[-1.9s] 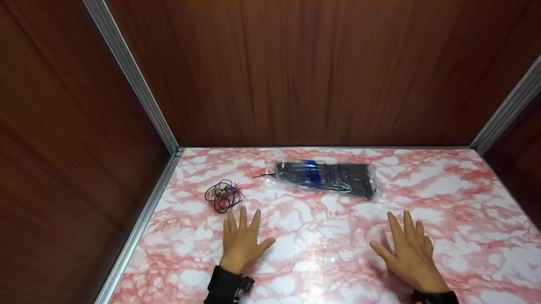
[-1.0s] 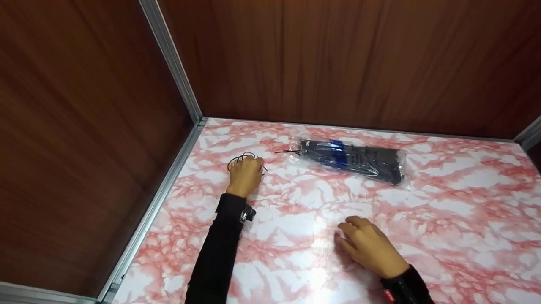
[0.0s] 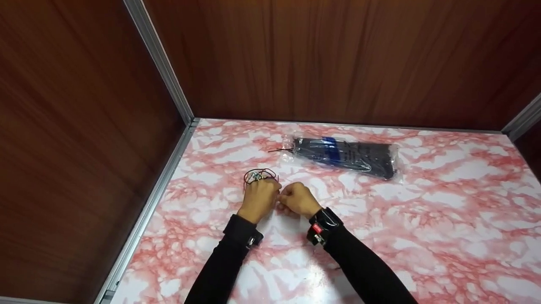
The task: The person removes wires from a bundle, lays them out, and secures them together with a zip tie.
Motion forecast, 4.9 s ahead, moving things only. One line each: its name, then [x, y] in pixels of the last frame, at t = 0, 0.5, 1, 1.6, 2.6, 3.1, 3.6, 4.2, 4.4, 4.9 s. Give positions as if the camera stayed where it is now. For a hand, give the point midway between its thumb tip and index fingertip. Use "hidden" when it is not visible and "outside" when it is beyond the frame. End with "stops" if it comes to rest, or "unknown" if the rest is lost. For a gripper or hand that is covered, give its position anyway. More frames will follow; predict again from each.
long red wire: [272, 180] [282, 193] [284, 193] [295, 197] [296, 205] [301, 206] [306, 192] [304, 194] [315, 182] [316, 188]
black wire: hidden hidden hidden hidden hidden hidden hidden [290, 177] [272, 184] [284, 195]
yellow-green wire: [257, 177] [261, 172] [269, 172] hidden hidden [280, 185] [293, 172] [292, 175] [274, 168] [275, 166]
blue wire: hidden hidden hidden [288, 190] [288, 197] [284, 202] [296, 185] [268, 183] [248, 173] [250, 173]
thin red wire: hidden hidden hidden hidden hidden hidden [274, 167] [274, 170] [262, 162] [232, 144]
black wire: hidden hidden hidden hidden hidden hidden hidden [271, 179] [249, 170] [252, 171]
left hand: [280, 189] [281, 189] [286, 193] [289, 185] [274, 188] [268, 188] [296, 195] [259, 185] [249, 185] [277, 187]
right hand: [284, 197] [302, 204] [304, 204] [314, 202] [320, 210] [333, 216] [329, 206] [345, 207] [363, 206] [366, 212]

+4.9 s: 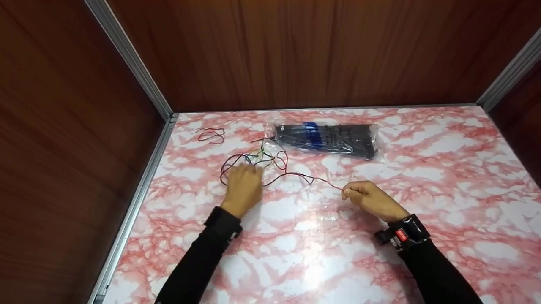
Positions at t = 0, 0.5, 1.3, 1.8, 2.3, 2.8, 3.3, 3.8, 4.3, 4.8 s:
long red wire: [298, 174] [309, 177] [311, 187] [311, 199] [311, 195] [316, 189] [312, 184] [317, 177] [316, 200] [323, 204]
black wire: [267, 183] [258, 170] [242, 169] stops
left hand: [261, 176] [257, 176] [284, 175] [291, 184] [288, 183] [281, 183] [241, 184] [253, 185] [260, 197] [260, 207]
right hand: [349, 193] [363, 194] [366, 202] [359, 203] [353, 195] [371, 191] [388, 187] [384, 193] [379, 208] [391, 210]

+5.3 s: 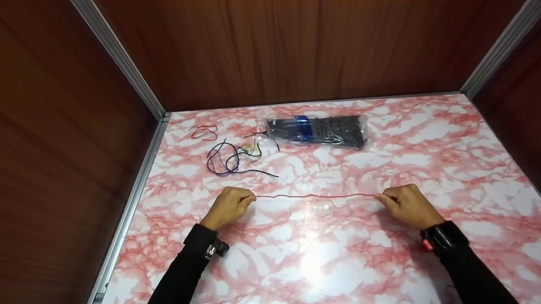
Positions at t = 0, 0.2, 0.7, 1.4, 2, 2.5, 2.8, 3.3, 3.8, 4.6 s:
long red wire: [314, 195] [316, 193] [320, 206] [315, 199] [317, 197] [324, 201] [314, 199] stops
black wire: [236, 164] [236, 164] [236, 164] [236, 164] [236, 164] [236, 164] [236, 164] [236, 164] [236, 164] [250, 173]
left hand: [258, 198] [254, 190] [252, 204] [245, 201] [242, 196] [249, 205] [238, 200] [238, 203] [244, 184] [249, 173]
right hand: [388, 199] [389, 194] [395, 202] [390, 197] [397, 199] [410, 197] [398, 199] [389, 198] [380, 191] [331, 190]

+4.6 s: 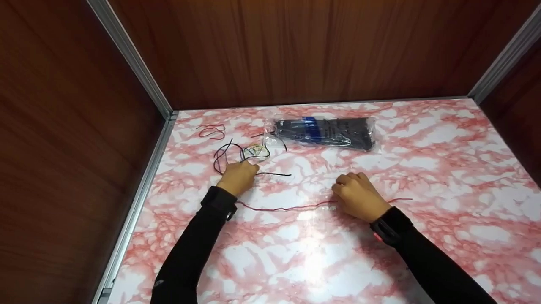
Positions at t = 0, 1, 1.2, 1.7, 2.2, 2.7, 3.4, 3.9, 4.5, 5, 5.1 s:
black wire: [258, 172] [265, 175] [274, 171] [296, 169] [323, 161] [339, 188] [338, 186] [326, 210] [324, 210] stops
left hand: [256, 172] [261, 176] [255, 173] [251, 168] [243, 159] [240, 175] [261, 181] [243, 202] [250, 203] [251, 175] [253, 160]
right hand: [340, 191] [309, 178] [331, 174] [379, 176] [409, 170] [422, 184] [423, 186] [413, 205] [404, 207] [390, 211] [384, 210]

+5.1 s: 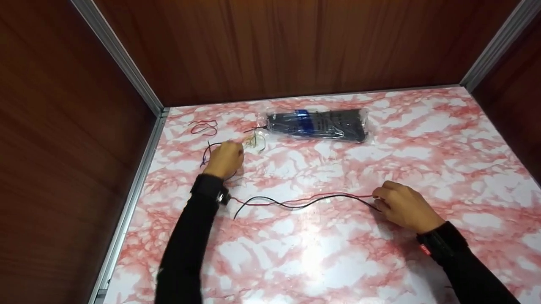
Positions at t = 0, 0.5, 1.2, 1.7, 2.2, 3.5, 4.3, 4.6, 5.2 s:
yellow-green wire: [253, 142] [259, 143] [295, 157] [293, 166] [289, 167] [375, 157] [327, 166] [328, 172] [329, 186]
left hand: [246, 155] [258, 142] [290, 160] [285, 157] [259, 151] [238, 152] [280, 164] [285, 169] [272, 184]
right hand: [378, 201] [363, 198] [303, 158] [307, 166] [325, 172] [406, 162] [378, 172] [378, 174] [387, 190]

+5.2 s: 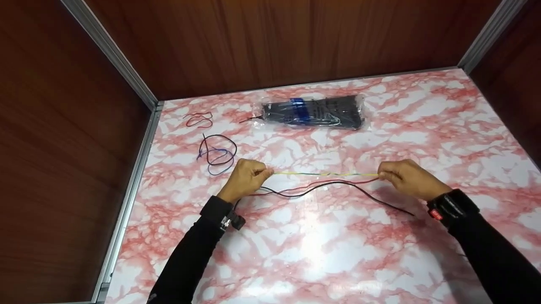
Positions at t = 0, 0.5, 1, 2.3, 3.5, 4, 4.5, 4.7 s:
yellow-green wire: [325, 174] [327, 182] [323, 187] [309, 187] stops
blue wire: [216, 159] [216, 159] [216, 159] [216, 153] [216, 135] [276, 142] [282, 154] [284, 157]
left hand: [268, 174] [269, 183] [257, 191] [227, 167] [228, 146] [277, 149] [282, 157] [283, 162]
right hand: [383, 176] [389, 180] [395, 190] [373, 191] [350, 177] [304, 143] [303, 148] [307, 151]

